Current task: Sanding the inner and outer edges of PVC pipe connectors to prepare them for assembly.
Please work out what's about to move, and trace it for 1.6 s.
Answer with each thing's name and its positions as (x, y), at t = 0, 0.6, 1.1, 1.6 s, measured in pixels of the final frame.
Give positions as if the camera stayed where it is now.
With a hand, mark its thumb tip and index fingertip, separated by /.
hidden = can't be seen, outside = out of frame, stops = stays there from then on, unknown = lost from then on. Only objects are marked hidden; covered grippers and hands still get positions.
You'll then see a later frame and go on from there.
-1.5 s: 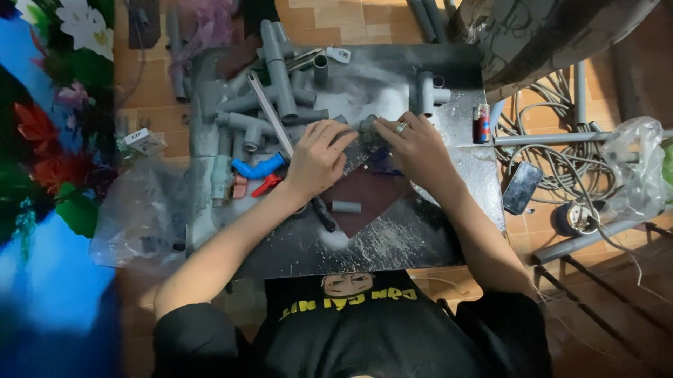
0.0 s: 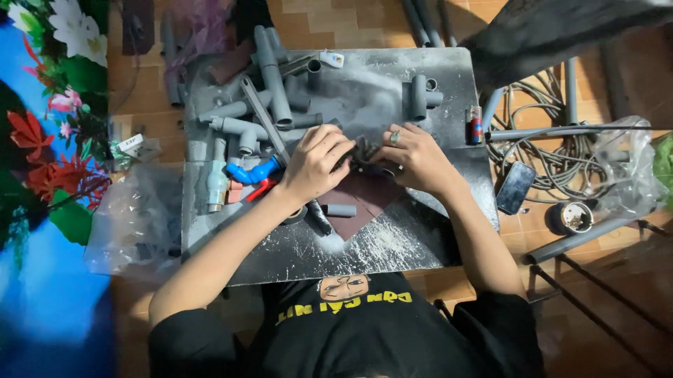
left hand: (349, 152)/(356, 143) (353, 156)/(364, 133) (353, 151)/(363, 131) (356, 154)/(370, 128)
right hand: (373, 156)/(382, 159) (367, 156)/(382, 165) (379, 157)/(376, 159) (387, 155)/(373, 160)

